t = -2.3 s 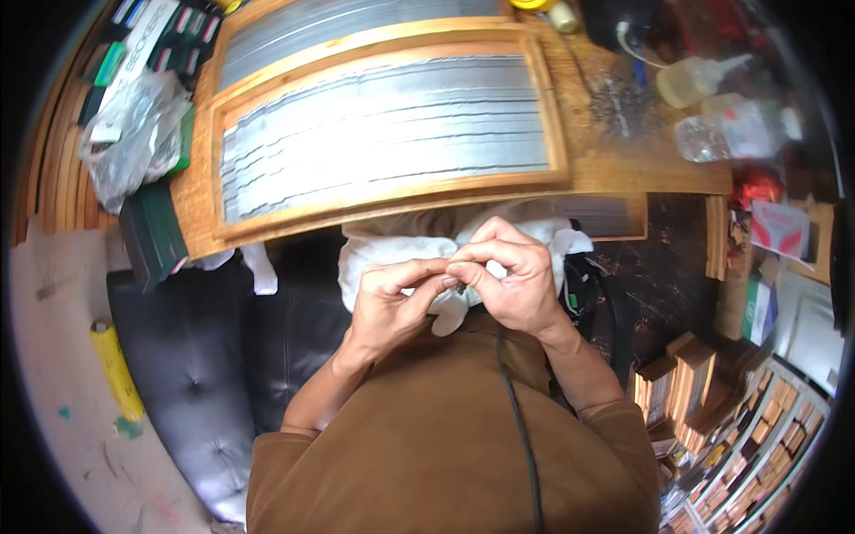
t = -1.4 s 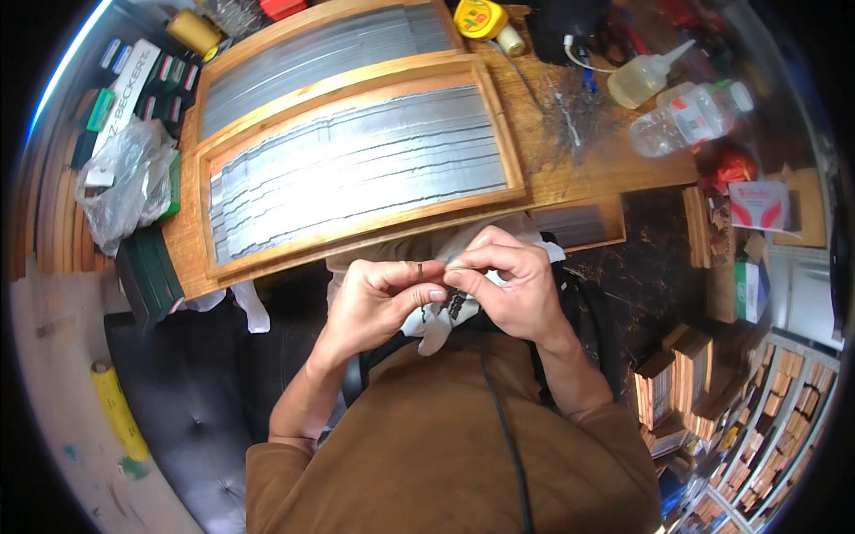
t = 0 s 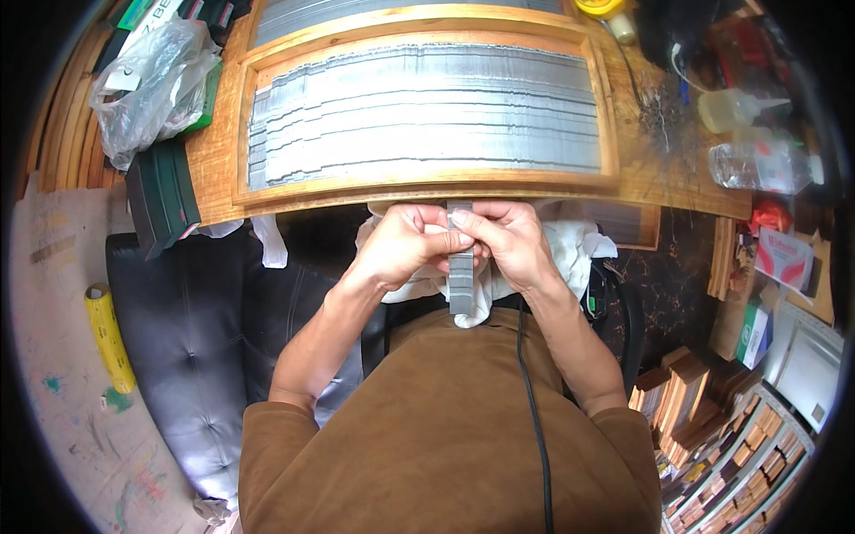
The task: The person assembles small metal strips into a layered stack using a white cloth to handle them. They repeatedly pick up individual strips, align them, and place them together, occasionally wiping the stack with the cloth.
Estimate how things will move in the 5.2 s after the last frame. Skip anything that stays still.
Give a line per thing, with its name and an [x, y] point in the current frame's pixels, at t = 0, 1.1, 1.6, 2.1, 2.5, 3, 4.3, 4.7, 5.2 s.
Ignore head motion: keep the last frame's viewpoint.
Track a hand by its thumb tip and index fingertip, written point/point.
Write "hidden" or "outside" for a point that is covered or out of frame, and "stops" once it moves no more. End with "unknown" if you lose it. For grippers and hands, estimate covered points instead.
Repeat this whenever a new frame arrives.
stack of thin metal strips: [461, 263] [431, 283] [427, 284] [423, 284] [423, 287] [422, 288] [434, 283] stops
left hand: [469, 235]/[472, 236] [453, 278]/[454, 266] [449, 280]/[448, 263] [440, 278]/[446, 264] [443, 280]/[446, 268] [446, 278]/[450, 273] [455, 280]/[456, 269] [457, 280]/[461, 265] [457, 280]/[463, 266]
right hand: [458, 215]/[452, 222] [443, 278]/[438, 267] [438, 277]/[430, 267] [432, 281]/[427, 266] [432, 285]/[425, 269] [433, 283]/[429, 271] [447, 278]/[447, 271] [455, 269]/[455, 263] [765, 155]/[758, 152]

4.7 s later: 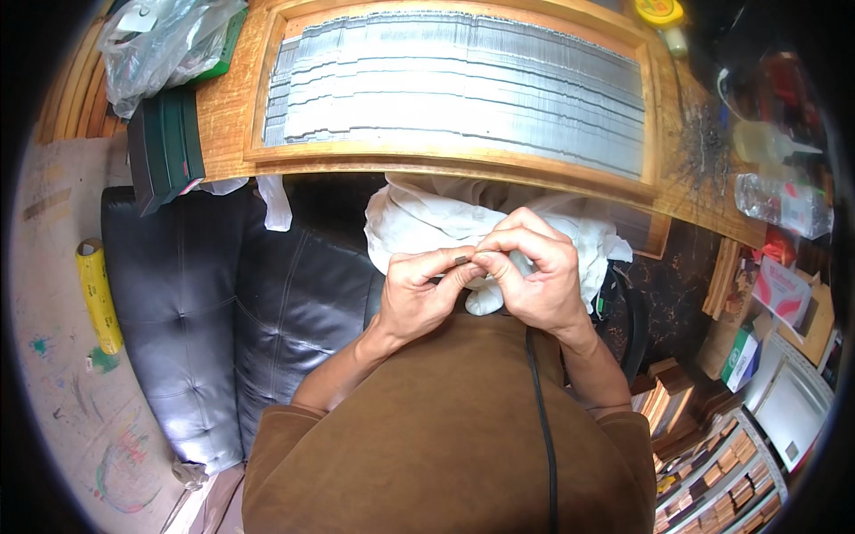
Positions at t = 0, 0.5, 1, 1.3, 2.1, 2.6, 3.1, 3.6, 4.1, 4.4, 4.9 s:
stack of thin metal strips: [458, 263] [456, 268] [467, 267] [464, 271] [460, 274] [462, 273] [465, 272] [457, 240] [525, 268] [504, 272] [501, 241]
left hand: [479, 266]/[484, 250] [478, 265]/[486, 252] [480, 273]/[490, 255] [475, 272]/[490, 252] [478, 269]/[486, 268] [481, 272]/[490, 260] [487, 274]/[494, 257] [474, 249]/[481, 230] [528, 270]/[536, 254] [514, 258]/[511, 259] [519, 214]/[513, 217]
right hand: [481, 254]/[482, 248] [791, 195]/[784, 190] [487, 266]/[485, 257] [482, 271]/[477, 257] [476, 273]/[474, 260] [477, 270]/[476, 260] [481, 267]/[482, 258] [758, 149]/[749, 148] [530, 250]/[530, 244] [507, 239]/[517, 211] [481, 311]/[480, 294]

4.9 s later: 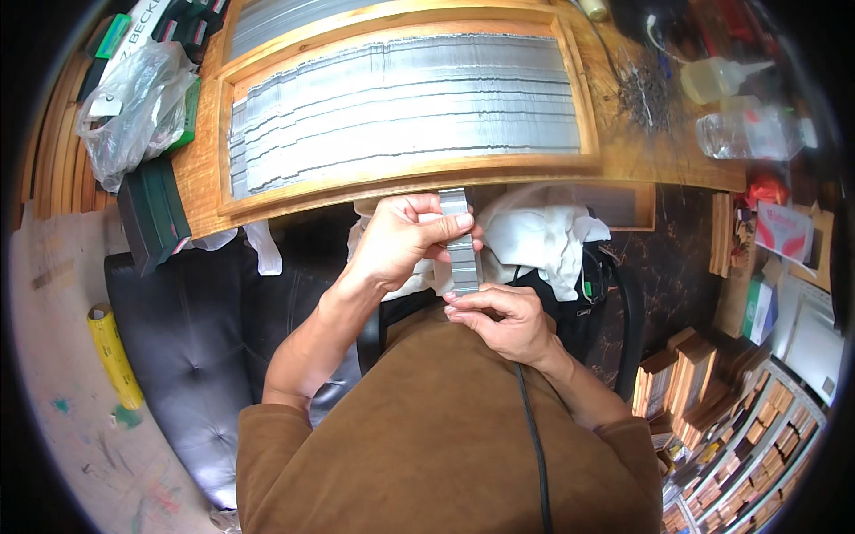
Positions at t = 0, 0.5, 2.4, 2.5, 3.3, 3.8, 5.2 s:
stack of thin metal strips: [461, 246] [457, 253] [427, 269] [427, 269] [430, 270] [430, 268] [437, 269]
left hand: [470, 216]/[468, 221] [464, 226]/[466, 226] [446, 271]/[449, 254] [446, 272]/[449, 255] [449, 274]/[451, 259] [449, 273]/[452, 259] [450, 246]/[451, 252]
right hand: [457, 316]/[452, 300] [458, 322]/[468, 308] [438, 266]/[434, 253] [438, 266]/[436, 254] [443, 265]/[446, 259] [447, 262]/[450, 255] [439, 221]/[440, 220]

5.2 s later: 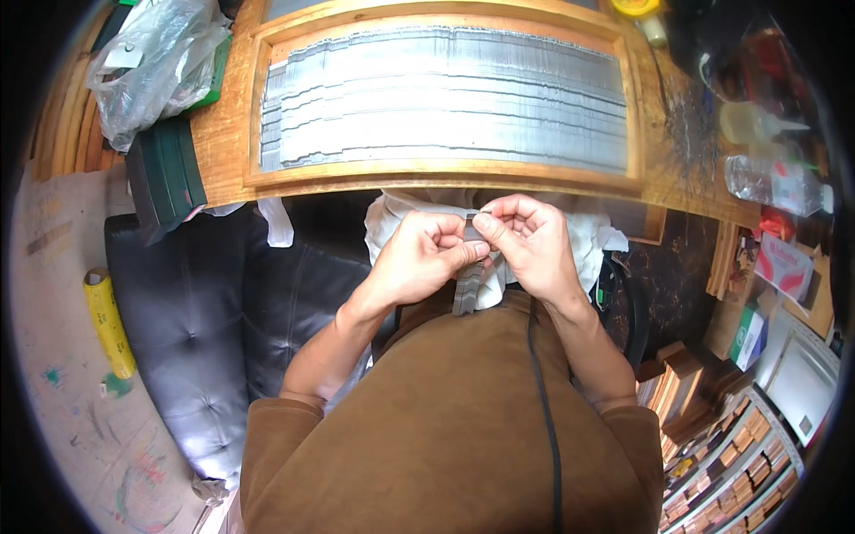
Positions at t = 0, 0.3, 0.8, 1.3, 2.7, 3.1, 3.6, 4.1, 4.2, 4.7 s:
stack of thin metal strips: [470, 264] [470, 248] [447, 193] [422, 253] [423, 258] [423, 259] [433, 255] stops
left hand: [486, 243]/[485, 249] [481, 231]/[484, 231] [459, 196]/[479, 175] [448, 248]/[454, 238] [447, 257]/[455, 251] stops
right hand: [479, 217]/[478, 215] [476, 214]/[470, 210] [448, 196]/[443, 169] [434, 247]/[426, 228] [433, 260]/[431, 244] [433, 260]/[432, 246] [444, 257]/[445, 240] stops

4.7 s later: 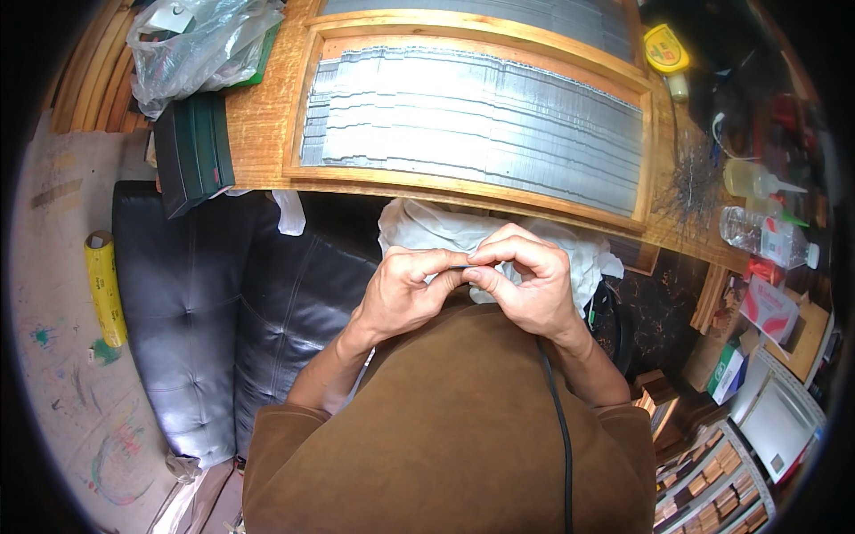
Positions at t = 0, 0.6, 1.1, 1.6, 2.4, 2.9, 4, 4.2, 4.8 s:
stack of thin metal strips: [458, 268] [458, 270] [460, 269] [440, 249] [500, 251] [458, 257] [467, 267] stops
left hand: [466, 272]/[477, 259] [467, 272]/[477, 263] [470, 274]/[476, 261] [464, 253]/[471, 245] [483, 237]/[523, 219] [480, 259]/[488, 246] [480, 271]/[485, 255] stops
right hand: [469, 272]/[471, 259] [471, 273]/[479, 264] [474, 270]/[482, 264] [699, 176]/[696, 175] [512, 245]/[515, 220] [473, 257]/[473, 241] [482, 267]/[478, 252] [485, 267]/[487, 258] [487, 268]/[493, 262]

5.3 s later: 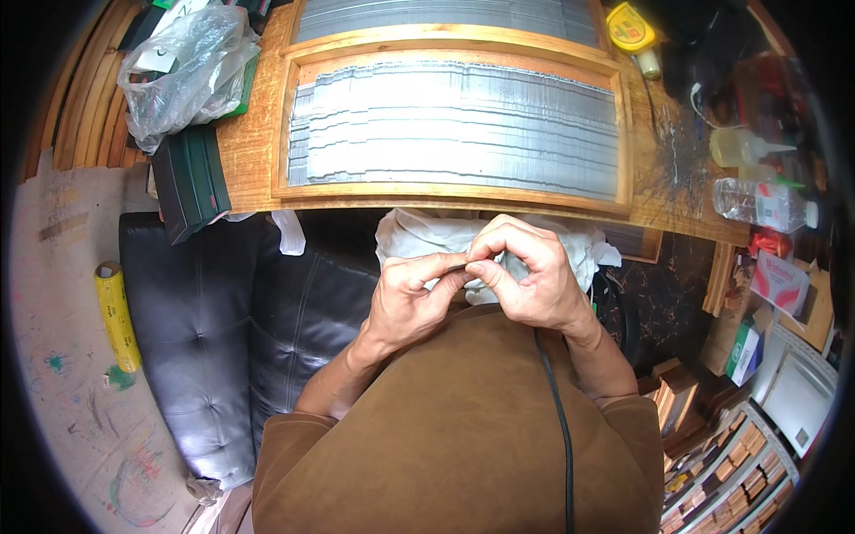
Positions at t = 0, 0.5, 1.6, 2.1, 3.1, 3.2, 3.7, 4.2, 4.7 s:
stack of thin metal strips: [457, 268] [444, 247] [463, 276] [453, 258] [449, 275] stops
left hand: [471, 273]/[476, 257] [467, 253]/[475, 241] [477, 255]/[482, 261] [473, 265]/[476, 257] [469, 275]/[477, 271] [468, 276]/[476, 272] [469, 276]/[475, 275] [464, 274]/[473, 270] [461, 277]/[471, 272]
right hand: [477, 262]/[479, 255] [703, 146]/[700, 143] [472, 239]/[468, 246] [464, 261]/[461, 243] [459, 277]/[458, 263] stops

